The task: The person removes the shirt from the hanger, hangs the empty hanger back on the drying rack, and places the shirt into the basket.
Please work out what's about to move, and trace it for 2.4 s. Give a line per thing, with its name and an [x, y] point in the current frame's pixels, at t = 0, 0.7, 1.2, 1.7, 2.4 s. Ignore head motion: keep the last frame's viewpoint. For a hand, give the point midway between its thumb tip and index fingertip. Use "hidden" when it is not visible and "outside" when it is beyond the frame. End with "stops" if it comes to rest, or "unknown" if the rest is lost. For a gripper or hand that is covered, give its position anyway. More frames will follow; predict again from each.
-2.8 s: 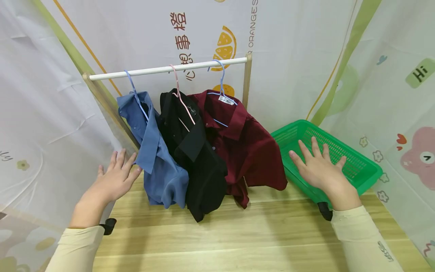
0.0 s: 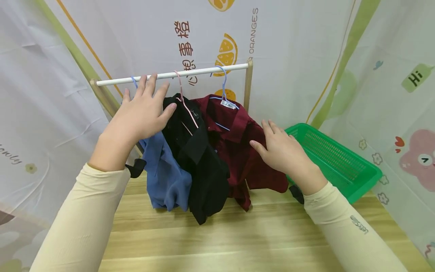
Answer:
light blue wire hanger: [225, 110] [225, 111] [224, 112] [222, 108] [233, 104]
left hand: [168, 92] [174, 77] stops
right hand: [254, 131] [252, 130] [253, 139] [251, 133] [269, 133]

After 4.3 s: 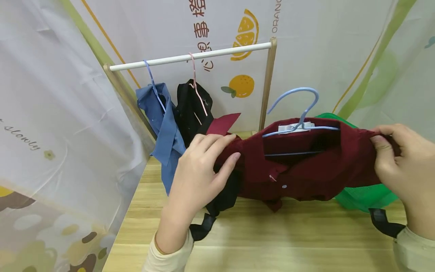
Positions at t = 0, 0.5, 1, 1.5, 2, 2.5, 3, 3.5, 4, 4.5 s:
maroon shirt: [302, 170] [292, 184] [285, 189] [285, 188] [282, 188] [279, 189] [276, 190] [274, 191] [272, 190] [270, 190]
light blue wire hanger: [300, 139] [284, 167] [283, 173] [279, 174] [280, 174] [275, 176] [273, 179] stops
left hand: [233, 146] [225, 174] [224, 180] [219, 182] [218, 178] [215, 179] stops
right hand: [374, 131] [348, 158] [324, 163] [311, 168] [299, 167] [289, 170] [285, 170] [286, 162] [280, 165] [277, 167]

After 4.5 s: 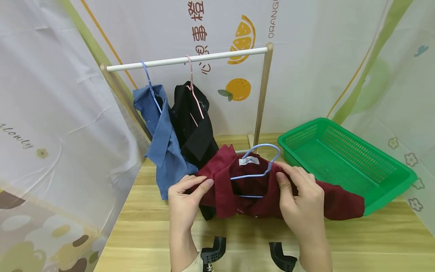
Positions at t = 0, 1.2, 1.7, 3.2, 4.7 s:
maroon shirt: [265, 191] [274, 189] [275, 189] [275, 190] [264, 194]
light blue wire hanger: [267, 182] [289, 177] [300, 177] [303, 179] [290, 183]
left hand: [208, 181] [196, 171] [199, 173] [205, 178] [239, 188]
right hand: [273, 168] [296, 165] [306, 165] [308, 168] [293, 167]

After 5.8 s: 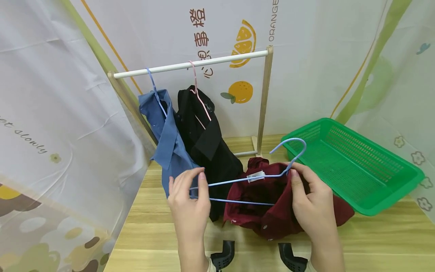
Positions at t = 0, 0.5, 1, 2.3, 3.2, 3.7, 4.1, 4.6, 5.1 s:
maroon shirt: [272, 204] [273, 208] [271, 207] [271, 209] [276, 208] [286, 204] [288, 197] [283, 211] [282, 209]
light blue wire hanger: [280, 187] [263, 187] [261, 185] [259, 191] [239, 182] [231, 167] [205, 150] [203, 150] [211, 152]
left hand: [202, 172] [239, 184] [237, 184] [228, 186] [207, 179] [198, 163] [173, 149] [170, 150] [178, 150]
right hand: [287, 168] [260, 177] [261, 182] [267, 189] [277, 184] [292, 172] [304, 158] [282, 186] [282, 197]

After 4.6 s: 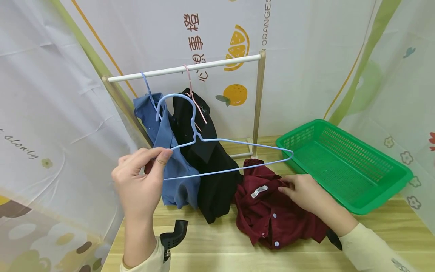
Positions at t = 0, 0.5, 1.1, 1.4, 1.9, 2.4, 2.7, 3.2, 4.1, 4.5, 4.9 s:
light blue wire hanger: [198, 153] [206, 154] [210, 154] [219, 153] [255, 109] [270, 93] [258, 95] [237, 97] [231, 108] stops
left hand: [165, 153] [172, 153] [176, 152] [182, 144] [158, 94] [135, 75] [135, 75] [130, 77] [132, 80] [132, 81] [139, 75]
right hand: [276, 187] [277, 198] [276, 165] [282, 167] [325, 138] [331, 123] [303, 117] [269, 115] [257, 135] [264, 138] [281, 146]

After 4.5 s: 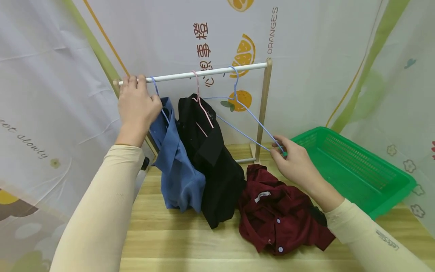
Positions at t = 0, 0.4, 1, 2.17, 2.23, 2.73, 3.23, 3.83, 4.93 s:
maroon shirt: [281, 213] [281, 213] [281, 213] [281, 212] [280, 212] [288, 218] [289, 226] [286, 231] [283, 232]
left hand: [142, 85] [150, 79] [252, 155] [259, 199] [260, 199] [278, 214] [283, 224] [273, 224] [273, 223]
right hand: [270, 142] [287, 150] [293, 173] [293, 211] [294, 212] [301, 214] [292, 218] [290, 232] [287, 227]

